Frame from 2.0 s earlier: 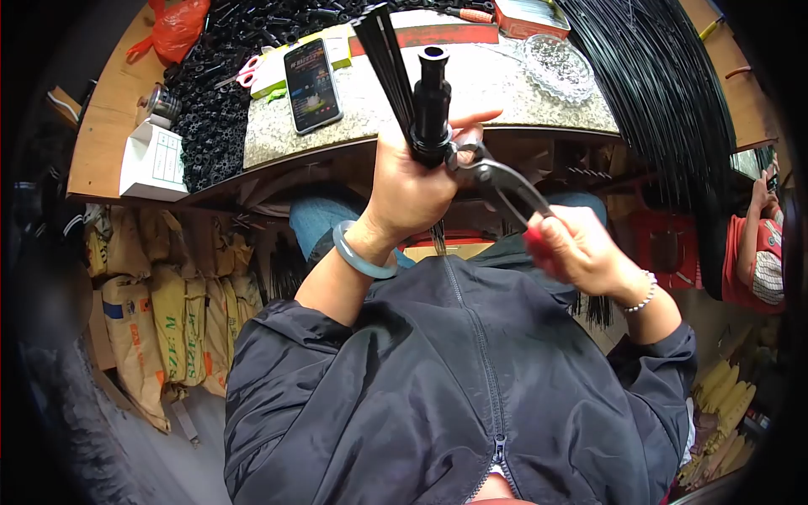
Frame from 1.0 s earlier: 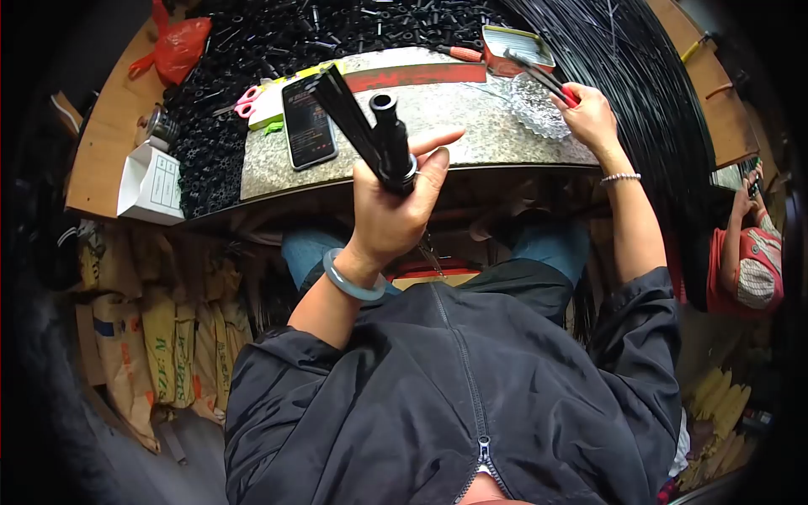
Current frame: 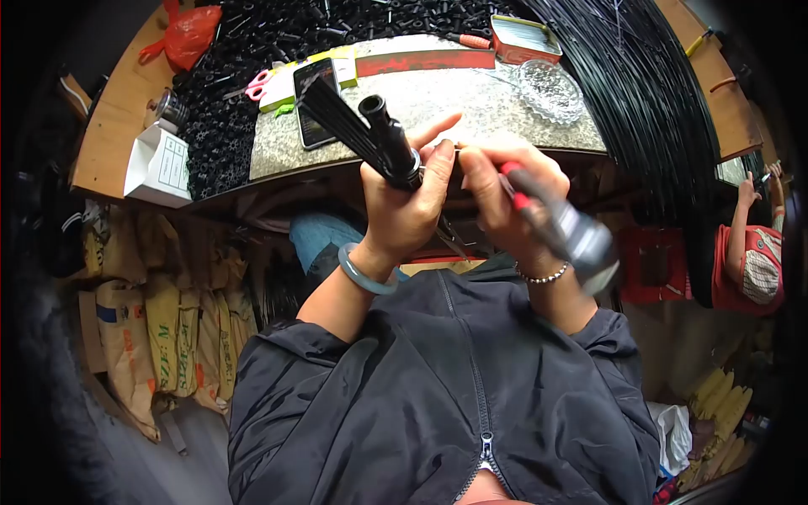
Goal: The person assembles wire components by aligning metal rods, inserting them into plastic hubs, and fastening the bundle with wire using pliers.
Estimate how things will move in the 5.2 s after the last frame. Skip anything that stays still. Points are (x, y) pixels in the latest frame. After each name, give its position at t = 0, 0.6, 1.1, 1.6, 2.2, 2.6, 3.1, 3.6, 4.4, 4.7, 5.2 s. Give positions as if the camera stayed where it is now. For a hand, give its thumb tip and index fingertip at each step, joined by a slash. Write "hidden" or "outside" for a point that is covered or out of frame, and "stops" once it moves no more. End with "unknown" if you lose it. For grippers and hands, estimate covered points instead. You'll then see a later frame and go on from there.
red-handled pliers: (545, 212) (473, 269) (470, 267) (458, 124) (506, 216) (512, 205) (506, 200) (505, 196) (488, 127) (468, 114) (481, 119)
black rib bundle with tubular runner: (404, 174) (412, 179) (412, 180) (390, 169) (393, 171) (396, 174) (396, 172) (394, 167) (313, 150) (285, 163) (293, 170)
left hand: (452, 154)/(456, 121) (460, 175)/(467, 128) (470, 184)/(460, 128) (434, 145)/(440, 124) (439, 149)/(452, 124) (446, 152)/(454, 129) (440, 151)/(453, 129) (443, 143)/(452, 120) (356, 114)/(367, 81) (280, 106)/(287, 69) (282, 111)/(294, 78)
right hand: (463, 157)/(466, 148) (431, 195)/(441, 172) (428, 198)/(439, 176) (458, 178)/(449, 139) (530, 250)/(511, 224) (537, 243)/(514, 208) (522, 235)/(532, 236) (525, 230)/(512, 214) (504, 166)/(501, 144) (482, 134)/(480, 105) (457, 331)/(447, 298)

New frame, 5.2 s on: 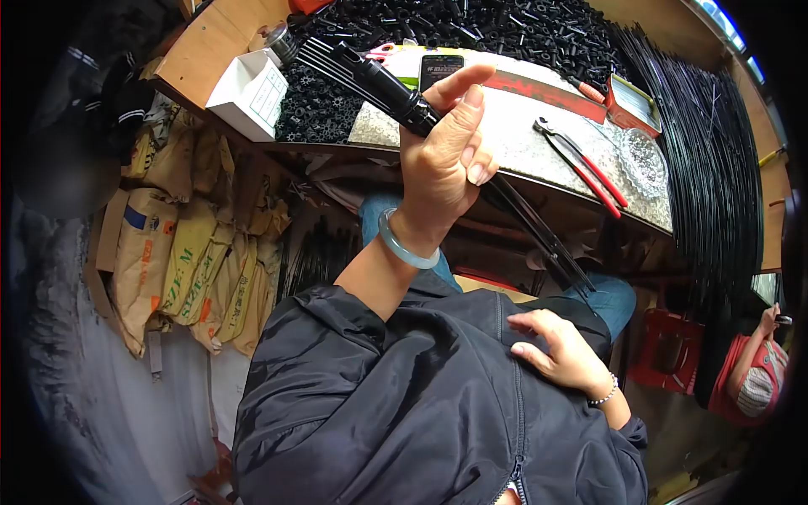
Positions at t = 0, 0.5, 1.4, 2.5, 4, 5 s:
black rib bundle with tubular runner: (457, 151) (589, 272) (588, 251) (581, 263) (612, 251) (632, 245)
black notched plastic hub: hidden hidden hidden (662, 141) (664, 182) (655, 182)
left hand: (474, 94)/(488, 69) (512, 206)/(555, 250) (328, 107)/(321, 103) (656, 119)/(669, 118) (652, 199)/(673, 167) (644, 202)/(670, 159)
right hand: (515, 353)/(515, 320) (696, 376)/(678, 316) (584, 242)/(588, 238) (587, 251)/(565, 239) (622, 239)/(604, 215) (617, 215)/(617, 218)

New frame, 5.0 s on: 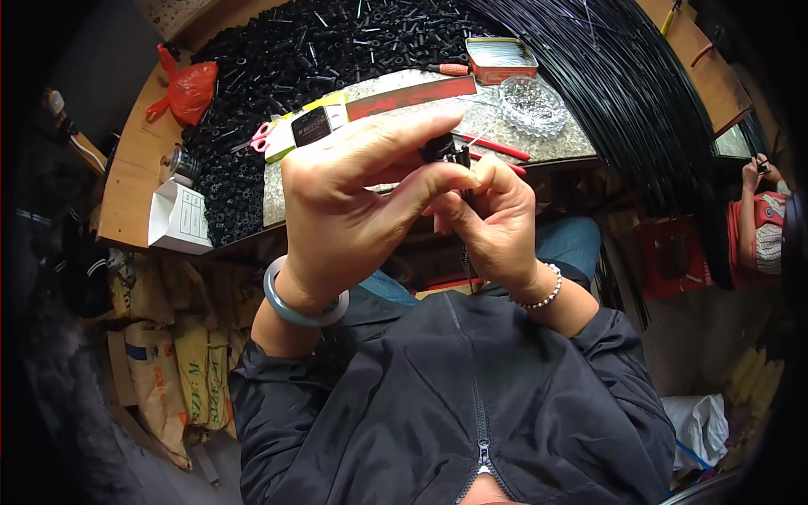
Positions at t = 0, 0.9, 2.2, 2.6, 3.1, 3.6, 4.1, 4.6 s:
red-handled pliers: (485, 148) (485, 148) (451, 143) (455, 148) (457, 175) (456, 203) (472, 264) (470, 238)
black rib bundle with tubular runner: (465, 221) (451, 238) (361, 227) (351, 220) (364, 220) (367, 228) (382, 237) (391, 240)
black notched plastic hub: (443, 151) (431, 172) (333, 194) (329, 181) (344, 172) (347, 182) (374, 206) (383, 205)
left hand: (443, 178)/(448, 116) (444, 189)/(462, 121) (367, 162)/(381, 137) (352, 153)/(368, 134) (367, 151)/(384, 132) (374, 158)/(396, 142) (405, 180)/(423, 157) (413, 183)/(428, 157)
right hand: (441, 199)/(453, 199) (453, 214)/(432, 240) (469, 158)/(478, 145) (485, 187)/(486, 166) (503, 205)/(497, 181) (502, 249)/(519, 230) (521, 333)/(498, 291) (504, 278)/(471, 215)

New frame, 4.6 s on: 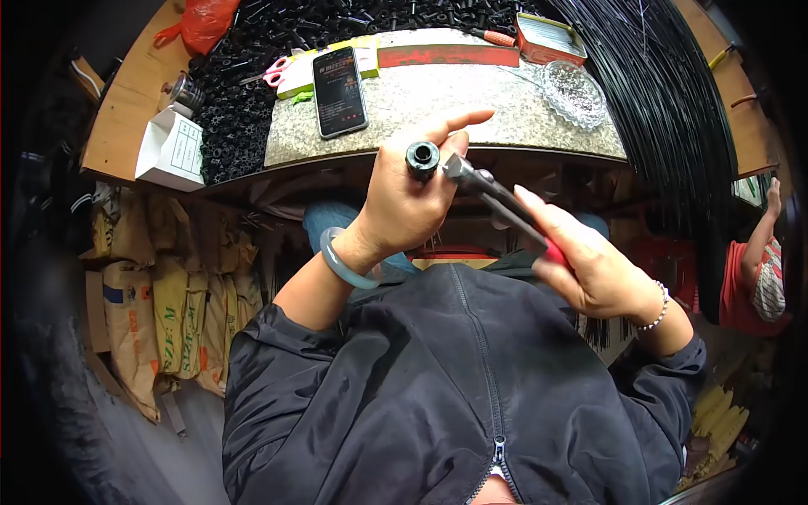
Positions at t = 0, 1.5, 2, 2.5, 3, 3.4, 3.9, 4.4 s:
red-handled pliers: (515, 215) (561, 93) (560, 83) (580, 57) (549, 71) (572, 55) (555, 245) (526, 243)
black rib bundle with tubular runner: (424, 199) (419, 177) (425, 167) (432, 177) (453, 188) (444, 184) (451, 204) (445, 205)
black notched plastic hub: (422, 158) (405, 146) (427, 140) (435, 152) (453, 164) (446, 161) (457, 185) (447, 185)
left hand: (464, 140)/(482, 116) (460, 123)/(470, 99) (469, 116)/(489, 96) (475, 129)/(496, 110) (486, 142)/(510, 121) (483, 142)/(505, 125) (511, 168)/(519, 161) (501, 165)/(514, 164)
right hand: (537, 265)/(519, 189) (569, 116)/(579, 117) (571, 97)/(579, 93) (575, 74)/(587, 86) (563, 87)/(571, 85) (575, 75)/(585, 81) (517, 175)/(531, 155) (515, 157)/(525, 149)

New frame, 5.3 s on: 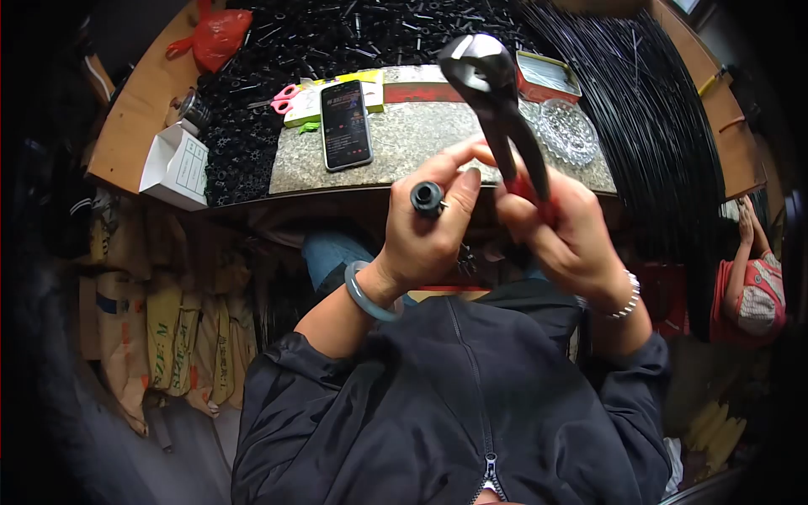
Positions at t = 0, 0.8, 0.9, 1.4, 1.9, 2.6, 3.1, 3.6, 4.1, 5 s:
red-handled pliers: (511, 141) (535, 240) (529, 239) (551, 219) (511, 144) (523, 153) stops
black rib bundle with tubular runner: (442, 227) (433, 218) (430, 214) (441, 200) (498, 231) (301, 329) hidden hidden hidden hidden
black notched plastic hub: (425, 197) (429, 195) (423, 187) (439, 171) (577, 149) hidden hidden hidden hidden hidden
bunch of black metal ribs: hidden hidden hidden hidden hidden hidden hidden hidden (653, 81) (659, 21)
left hand: (479, 181)/(485, 149) (474, 167)/(492, 155) (472, 165)/(490, 149) (496, 172)/(505, 141) (482, 257)/(477, 236) (317, 371)/(294, 357) (312, 299)/(304, 286) (433, 258)/(439, 239) (447, 276)/(452, 259) (621, 100)/outside
right hand: (504, 213)/(487, 168) (547, 278)/(569, 292) (540, 276)/(549, 283) (566, 251)/(583, 257) (524, 172)/(529, 146) (530, 207)/(533, 194) (629, 166)/(638, 161) (636, 123)/(638, 120) (679, 113)/(685, 121) (692, 75)/(696, 85)

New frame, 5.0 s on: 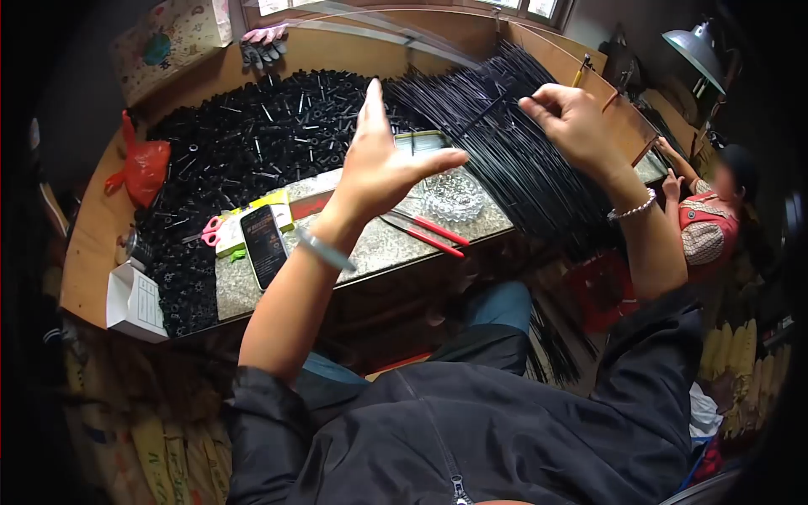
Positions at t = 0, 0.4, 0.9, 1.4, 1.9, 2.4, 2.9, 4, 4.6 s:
bunch of black metal ribs: (486, 69) (383, 107) (342, 119) (307, 155) (272, 197) (362, 276) (414, 245) (361, 239) (361, 238)
left hand: (459, 167)/(372, 92) (447, 153)/(355, 99) (363, 130)/(306, 116) (285, 143)/(262, 133) (242, 153)/(250, 128) (330, 192)/(340, 165) (432, 212)/(431, 194) (358, 204)/(368, 183) (365, 206)/(364, 178)
right hand: (525, 103)/(535, 107) (452, 140)/(449, 124) (457, 170)/(458, 150) (479, 209)/(480, 188) (555, 106)/(536, 132) (540, 295)/(540, 310) (512, 321)/(503, 312) (493, 167)/(499, 169) (562, 116)/(567, 121)

